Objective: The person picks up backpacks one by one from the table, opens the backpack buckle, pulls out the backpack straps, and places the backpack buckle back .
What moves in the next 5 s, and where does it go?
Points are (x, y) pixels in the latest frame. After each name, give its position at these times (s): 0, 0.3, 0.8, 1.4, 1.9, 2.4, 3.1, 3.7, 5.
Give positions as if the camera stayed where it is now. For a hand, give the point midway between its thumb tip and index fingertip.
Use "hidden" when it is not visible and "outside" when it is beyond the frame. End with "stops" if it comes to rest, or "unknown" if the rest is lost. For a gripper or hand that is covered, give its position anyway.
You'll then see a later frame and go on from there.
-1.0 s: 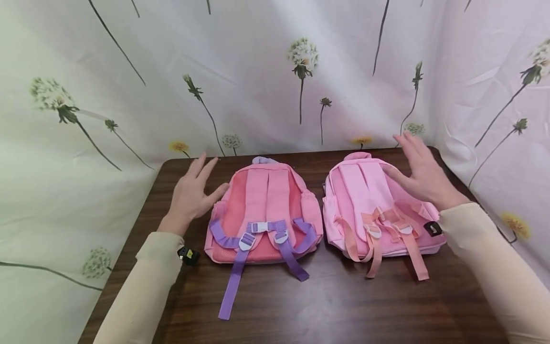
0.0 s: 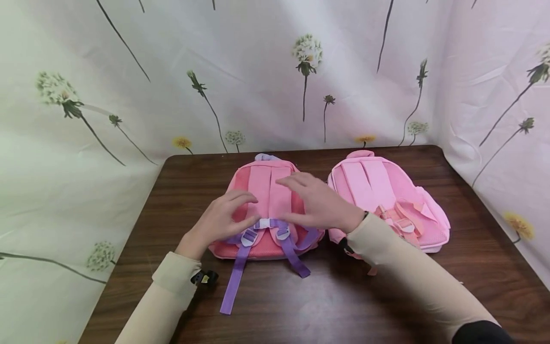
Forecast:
left hand: (247, 211) (243, 209) (240, 209) (238, 207) (240, 207) (245, 216) (253, 224) (241, 211) (242, 202)
right hand: (268, 199) (255, 215) (255, 225) (254, 215) (256, 212) (257, 210) (261, 208) (261, 209) (257, 201)

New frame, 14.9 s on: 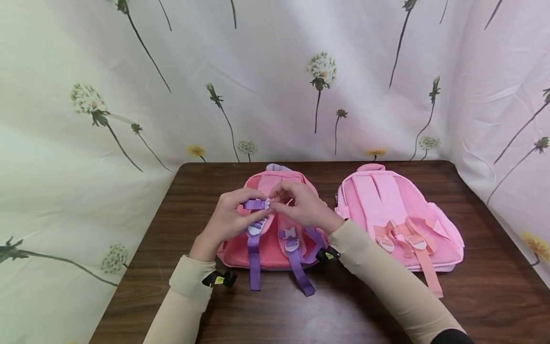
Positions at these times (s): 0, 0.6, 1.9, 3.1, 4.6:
left hand: (257, 207) (254, 207) (242, 201) (252, 204) (261, 212)
right hand: (259, 205) (257, 204) (259, 201) (260, 193) (259, 199)

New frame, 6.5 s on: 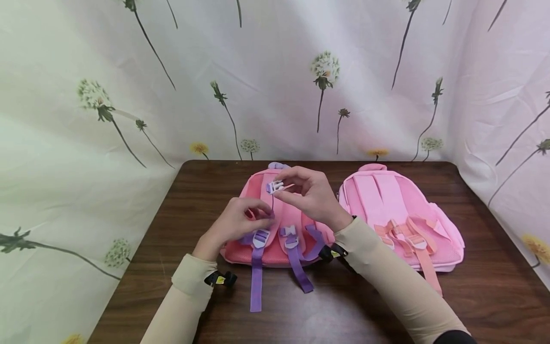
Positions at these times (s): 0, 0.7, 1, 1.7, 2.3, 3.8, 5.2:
left hand: (262, 219) (262, 221) (262, 224) (254, 215) (242, 200) (282, 205) (365, 217)
right hand: (265, 188) (266, 190) (268, 192) (265, 201) (262, 208) (322, 195) (383, 223)

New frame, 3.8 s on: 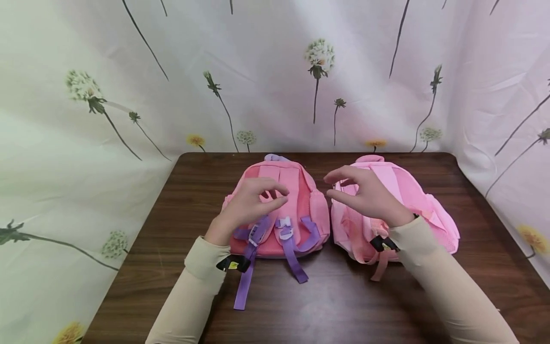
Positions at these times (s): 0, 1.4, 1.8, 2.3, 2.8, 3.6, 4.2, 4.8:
left hand: (276, 198) (360, 209) (365, 211) (360, 208) (363, 206) (374, 215) (368, 209) (363, 199)
right hand: (316, 187) (379, 215) (377, 219) (380, 214) (382, 213) (382, 215) (381, 211) (377, 208)

